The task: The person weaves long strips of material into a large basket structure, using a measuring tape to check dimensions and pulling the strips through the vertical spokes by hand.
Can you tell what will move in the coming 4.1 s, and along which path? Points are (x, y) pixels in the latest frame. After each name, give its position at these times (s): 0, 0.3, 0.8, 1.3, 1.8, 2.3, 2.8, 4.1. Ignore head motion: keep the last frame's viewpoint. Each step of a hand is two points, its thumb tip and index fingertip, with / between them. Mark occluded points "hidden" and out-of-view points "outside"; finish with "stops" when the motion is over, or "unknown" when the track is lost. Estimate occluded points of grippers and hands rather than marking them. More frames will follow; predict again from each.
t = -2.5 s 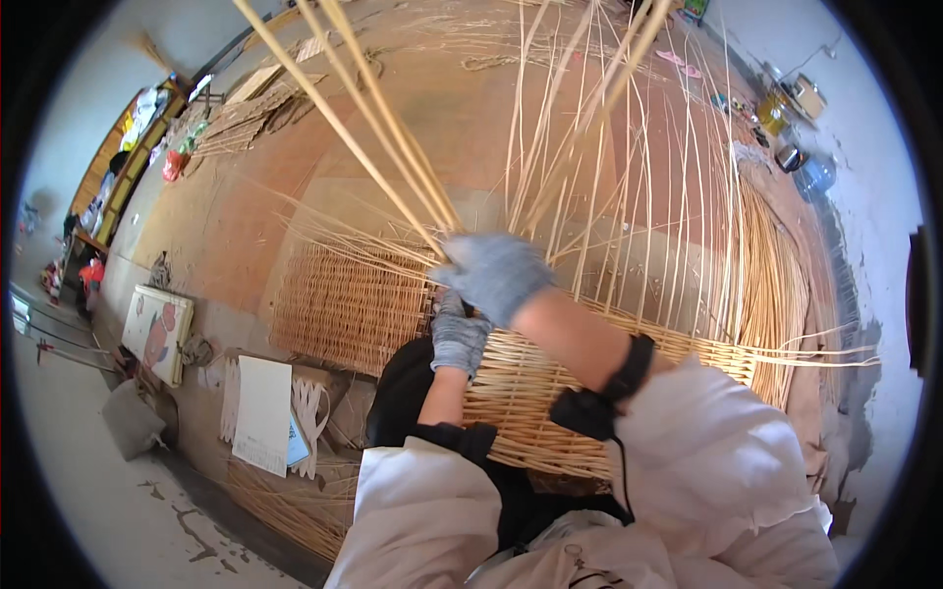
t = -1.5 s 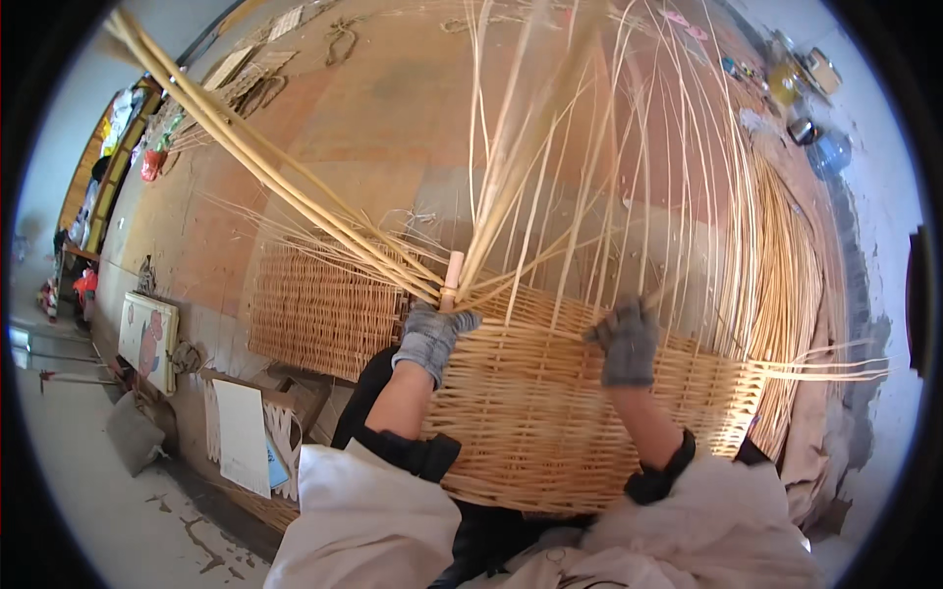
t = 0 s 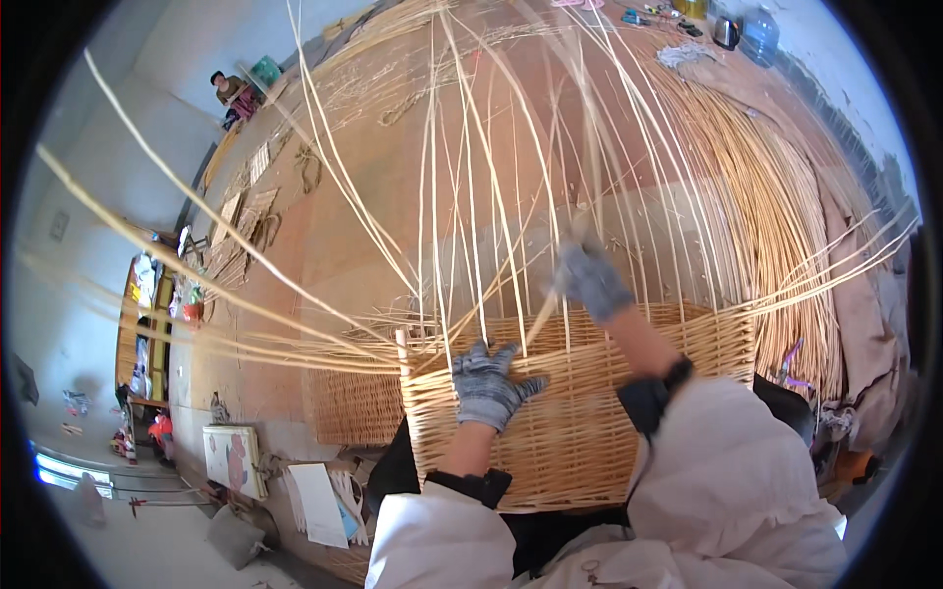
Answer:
large woven wicker basket: (567, 412) (584, 481) (572, 486) (531, 503) (519, 482) (530, 494) (549, 489) (552, 492)
left hand: (535, 385)/(500, 347) (544, 436)/(508, 406) (530, 460)/(494, 419) (326, 514)/(297, 500) (348, 527)/(338, 517) (347, 531)/(341, 523) (349, 534)/(341, 527) (348, 541)/(340, 537)
right hand: (556, 276)/(554, 273) (626, 361)/(631, 371) (614, 378)/(619, 386) (607, 397)/(609, 406) (616, 366)/(612, 377) (613, 370)/(614, 380) (628, 361)/(628, 374) (628, 386)/(631, 393)

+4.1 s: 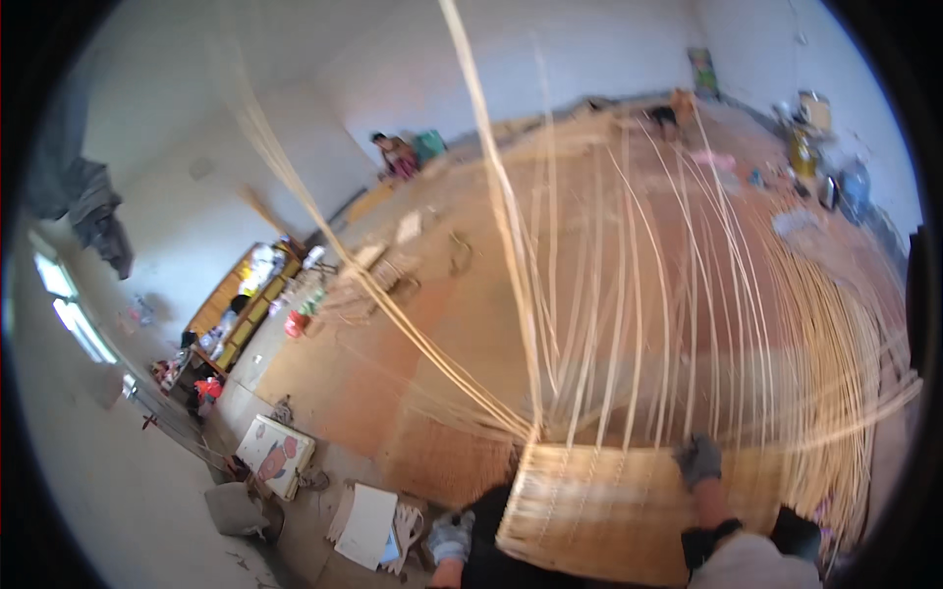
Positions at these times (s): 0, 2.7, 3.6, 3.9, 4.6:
large woven wicker basket: (634, 508) (578, 492) (558, 471) (597, 470) (602, 468)
long willow weaving strip: hidden hidden (620, 379) (690, 353) (626, 344)
left hand: (467, 521)/(455, 520) (517, 439)/(514, 429) (504, 435)/(498, 426) (550, 417)/(548, 413) (560, 423)/(546, 428)
right hand: (696, 439)/(697, 442) (585, 433)/(581, 429) (570, 421)/(555, 414) (597, 426)/(581, 417) (608, 365)/(599, 362)

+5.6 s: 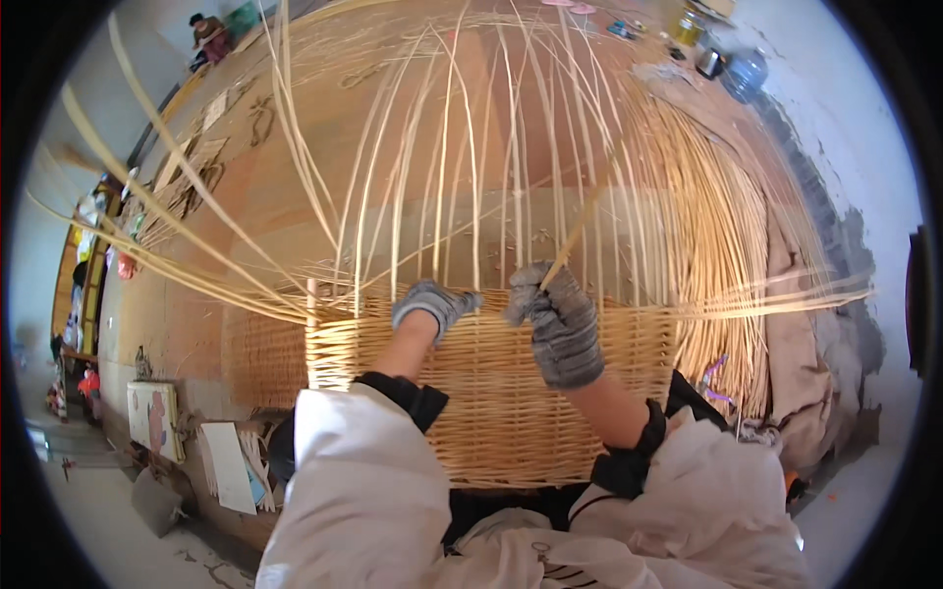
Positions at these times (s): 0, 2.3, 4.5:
large woven wicker basket: (494, 390) (345, 427) (434, 404)
long willow weaving strip: hidden (224, 216) (405, 224)
left hand: (479, 298)/(444, 286) (264, 354)/(270, 346) (404, 330)/(384, 330)
right hand: (568, 274)/(562, 269) (241, 354)/(240, 347) (401, 219)/(406, 199)

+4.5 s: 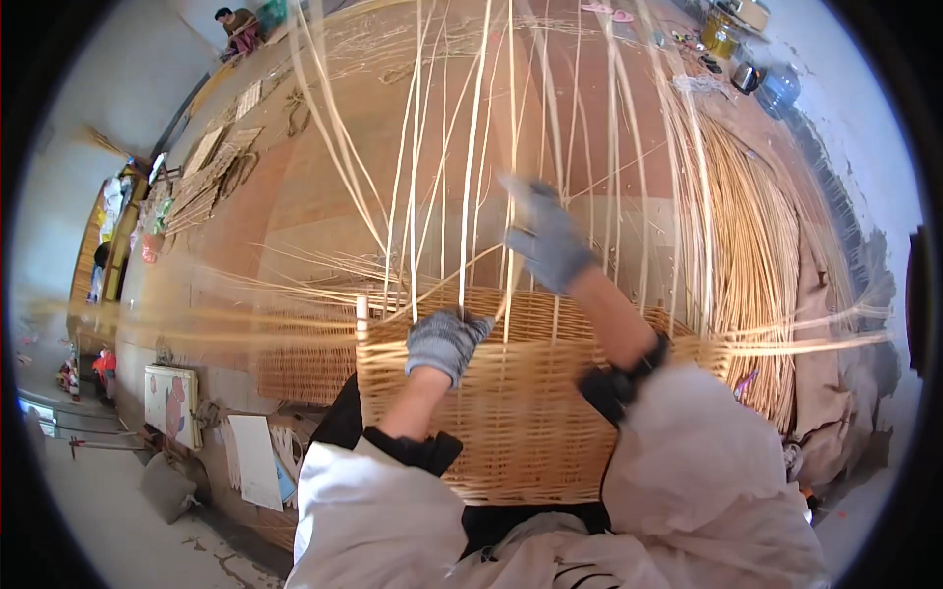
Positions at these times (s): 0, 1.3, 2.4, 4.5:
large woven wicker basket: (523, 405) (573, 377) (634, 360) (443, 380)
long willow weaving strip: (516, 221) (706, 278) (797, 310) hidden
left hand: (498, 329)/(471, 327) (661, 336)/(646, 299) (745, 310)/(732, 289) (353, 322)/(347, 295)
right hand: (512, 215)/(518, 195) (715, 256)/(712, 253) (750, 299)/(747, 283) (406, 280)/(403, 281)

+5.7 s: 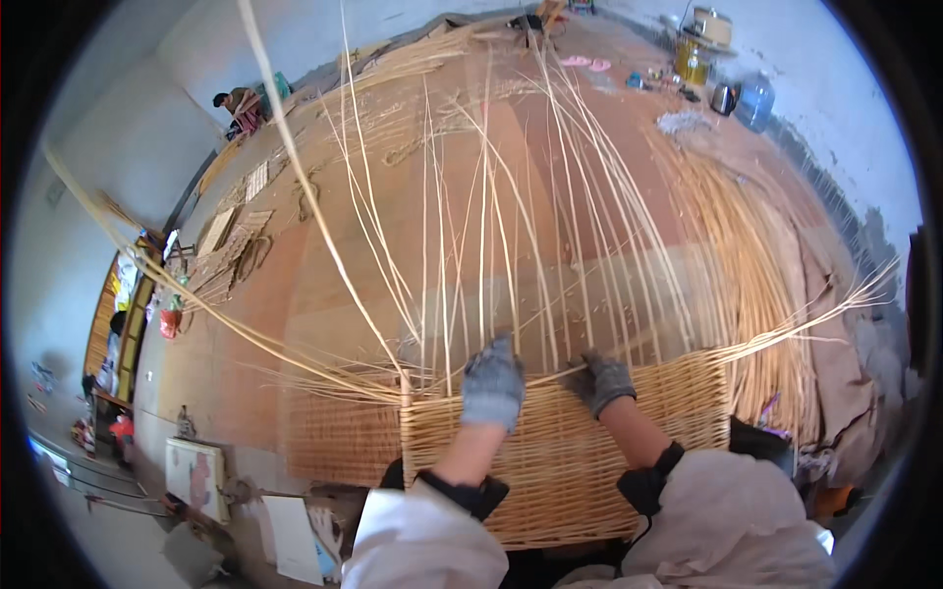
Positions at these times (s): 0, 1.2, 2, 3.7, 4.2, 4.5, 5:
large woven wicker basket: (560, 449) (570, 464) (605, 445) (443, 463) (476, 461) (518, 468) (528, 462)
long willow weaving strip: (567, 371) (628, 292) (759, 315) hidden hidden hidden hidden
long willow weaving strip: hidden hidden hidden (428, 288) (526, 347) (547, 294) (557, 313)
left hand: (514, 373)/(491, 364) (625, 390)/(602, 382) (681, 352)/(661, 343) (386, 404)/(381, 395) (382, 401)/(372, 397) (417, 394)/(416, 385) (507, 421)/(483, 396)
right hand: (573, 355)/(564, 352) (628, 317)/(629, 293) (722, 344)/(716, 340) (391, 336)/(390, 319) (496, 360)/(492, 364) (482, 376)/(483, 378) (541, 327)/(544, 312)

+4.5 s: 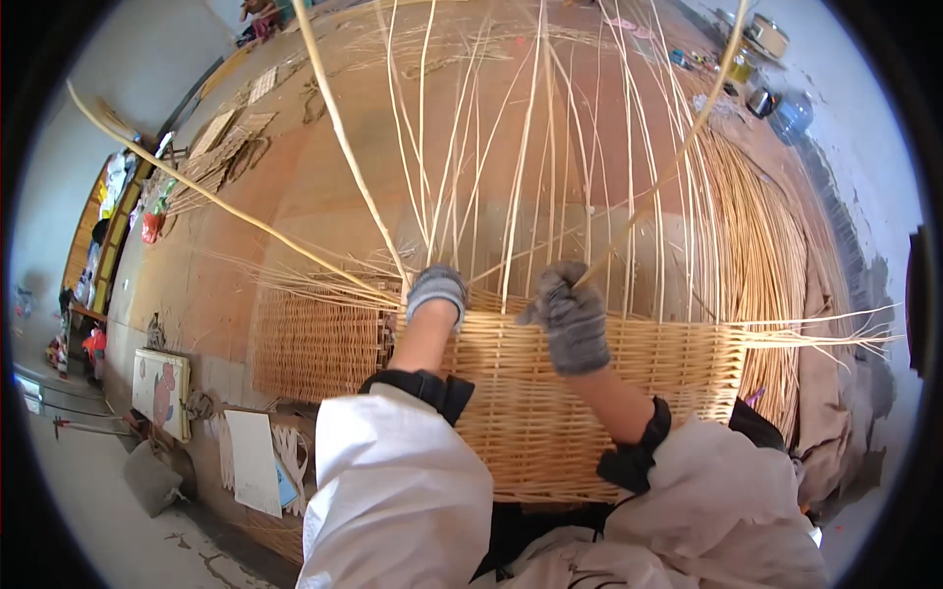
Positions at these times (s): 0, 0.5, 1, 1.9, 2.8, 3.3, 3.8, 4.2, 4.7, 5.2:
large woven wicker basket: (553, 405) (569, 399) (585, 387) (646, 365) (546, 427) (454, 407) (505, 406) (557, 400) (553, 381) (590, 414)
long willow weaving strip: (648, 203) (623, 242) (649, 256) (759, 283) hidden hidden hidden hidden hidden hidden
long willow weaving strip: (346, 147) (346, 147) (346, 147) (346, 147) (346, 147) (466, 141) (462, 288) (643, 249) (565, 193) hidden
left hand: (452, 298)/(452, 288) (556, 346)/(530, 313) (635, 334)/(619, 289) (714, 324)/(705, 290) (413, 324)/(386, 307) (394, 344)/(383, 322) (421, 337)/(406, 324) (440, 323)/(418, 306) (517, 324)/(496, 294) (542, 316)/(531, 297)
right hand: (553, 281)/(553, 284) (604, 251)/(608, 238) (647, 277)/(646, 270) (742, 287)/(740, 280) (625, 303)/(614, 294) (429, 236)/(428, 239) (477, 242)/(478, 250) (540, 271)/(541, 278) (551, 218)/(549, 213) (529, 310)/(532, 315)

